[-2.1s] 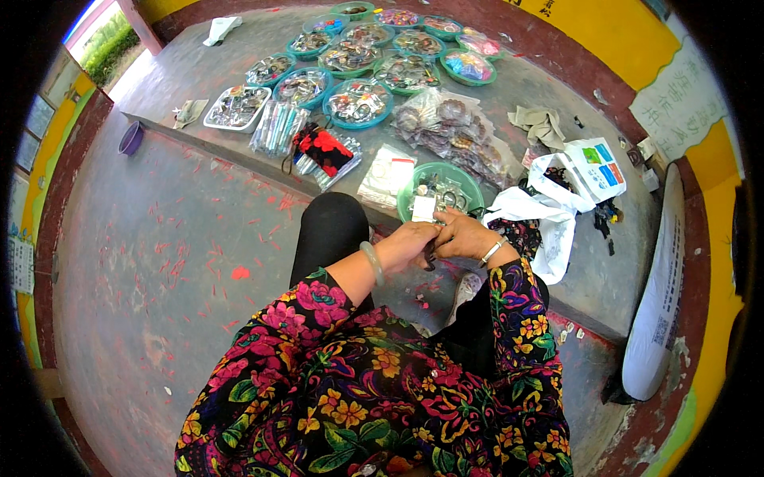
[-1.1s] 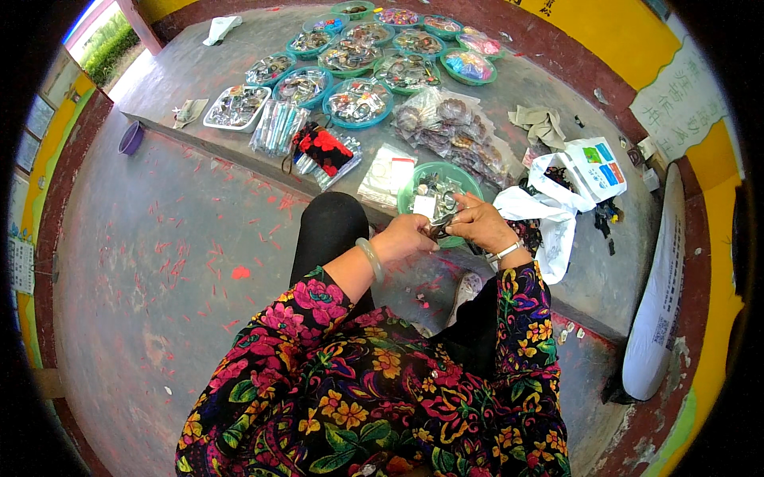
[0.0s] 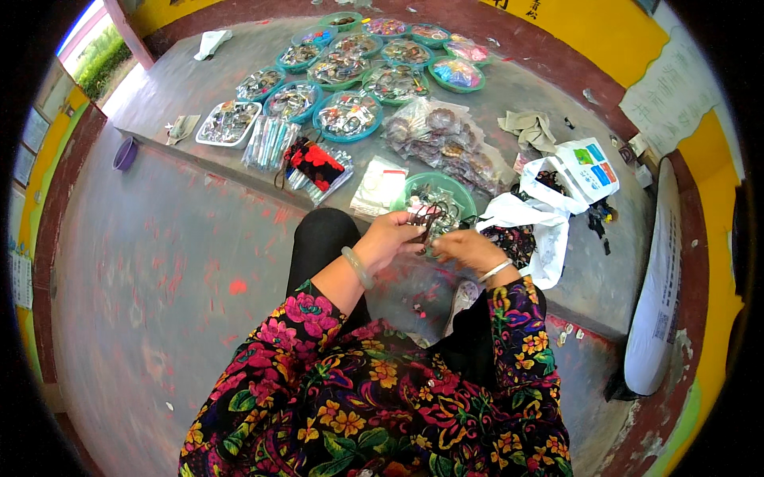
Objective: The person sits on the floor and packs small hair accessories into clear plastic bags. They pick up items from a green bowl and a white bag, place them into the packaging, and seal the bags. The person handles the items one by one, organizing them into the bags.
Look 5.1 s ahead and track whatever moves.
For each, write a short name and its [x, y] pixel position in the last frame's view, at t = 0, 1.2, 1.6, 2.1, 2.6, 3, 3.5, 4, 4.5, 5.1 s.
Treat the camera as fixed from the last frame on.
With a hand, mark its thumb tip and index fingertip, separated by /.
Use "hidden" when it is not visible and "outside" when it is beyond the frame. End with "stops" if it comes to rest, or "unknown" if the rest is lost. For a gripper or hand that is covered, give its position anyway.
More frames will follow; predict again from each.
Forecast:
dark brown beaded hair ties: [426, 224] [437, 239] [437, 238] [434, 240] [438, 240] [432, 244] [436, 241] [433, 245] [430, 252] [430, 254]
small clear zip bag with red strip: [417, 219] [425, 238] [425, 238] [423, 239] [426, 242] [424, 242] [426, 241] [425, 244] [424, 252] [424, 254]
left hand: [421, 229]/[427, 225] [431, 250]/[443, 237] [429, 248]/[439, 234] [427, 248]/[436, 237] [428, 250]/[438, 245] [429, 246]/[438, 238] [429, 247]/[440, 234] [432, 249]/[440, 236] stops
right hand: [438, 241]/[436, 247] [453, 226]/[449, 222] [455, 218]/[456, 230] [457, 211]/[442, 223] [451, 222]/[445, 215] [446, 237]/[441, 232] [449, 233]/[446, 229] [447, 234]/[445, 230] [443, 243]/[443, 239] [442, 242]/[438, 237]

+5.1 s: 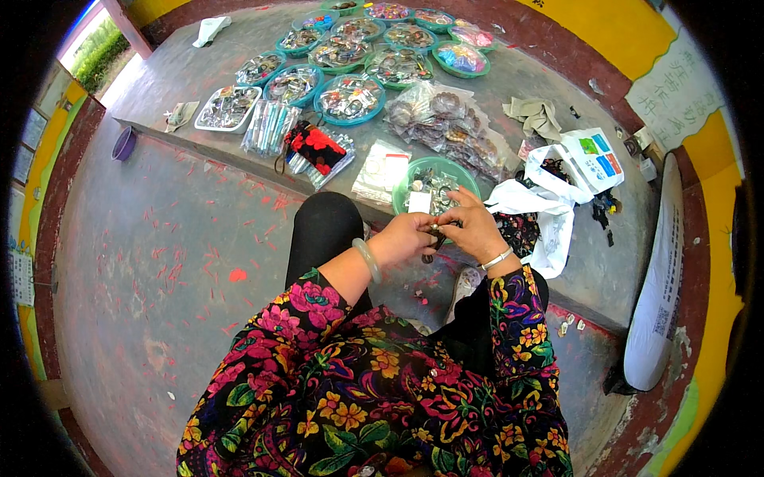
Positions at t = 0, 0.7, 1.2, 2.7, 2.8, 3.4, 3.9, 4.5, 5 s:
dark brown beaded hair ties: [433, 240] [434, 241] [434, 241] [435, 230] [433, 228] [435, 229] [433, 222] [437, 207] [437, 216]
small clear zip bag with red strip: [427, 240] [428, 241] [427, 242] [425, 236] [425, 234] [429, 232] [427, 226] [426, 212] [429, 219]
left hand: [435, 240]/[444, 227] [433, 245]/[446, 228] [435, 242]/[445, 230] [437, 241]/[443, 234] [435, 238]/[441, 232] [439, 243]/[445, 231] [437, 231]/[440, 223] [434, 220]/[439, 209] [439, 229]/[446, 213]
right hand: [446, 228]/[442, 222] [447, 235]/[440, 227] [449, 239]/[443, 232] [445, 231]/[445, 222] [448, 231]/[446, 220] [449, 241]/[445, 232] [445, 223]/[444, 213] [464, 194]/[450, 196] [454, 211]/[452, 202]

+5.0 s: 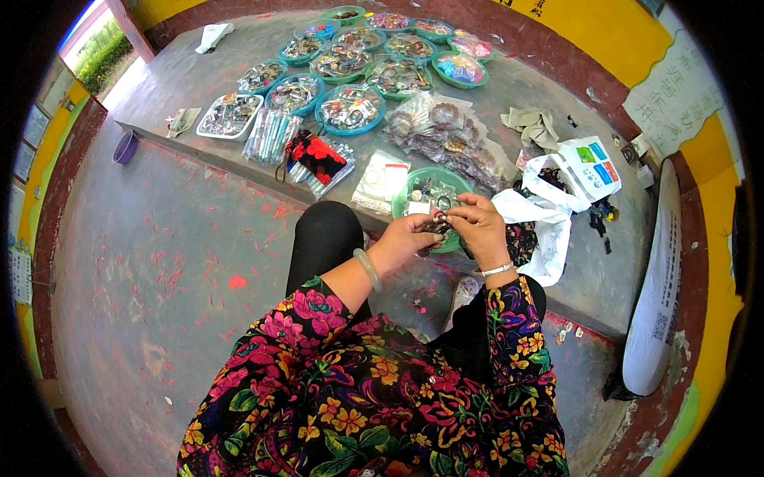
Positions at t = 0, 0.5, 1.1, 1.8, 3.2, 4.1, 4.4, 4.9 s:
dark brown beaded hair ties: [436, 225] [438, 237] [435, 238] [430, 237] [434, 237] [431, 243] [423, 235] [426, 237]
left hand: [437, 239]/[444, 222] [442, 250]/[450, 233] [438, 244]/[444, 236] [438, 243]/[444, 229] [439, 236]/[446, 223] [438, 244]/[445, 233] [425, 223]/[430, 217] [428, 222]/[435, 216]
right hand: [452, 221]/[451, 212] [451, 238]/[449, 232] [448, 230]/[444, 222] [442, 242]/[433, 235] [448, 228]/[448, 220] [438, 240]/[435, 236] [439, 222]/[442, 211] [434, 220]/[435, 221]

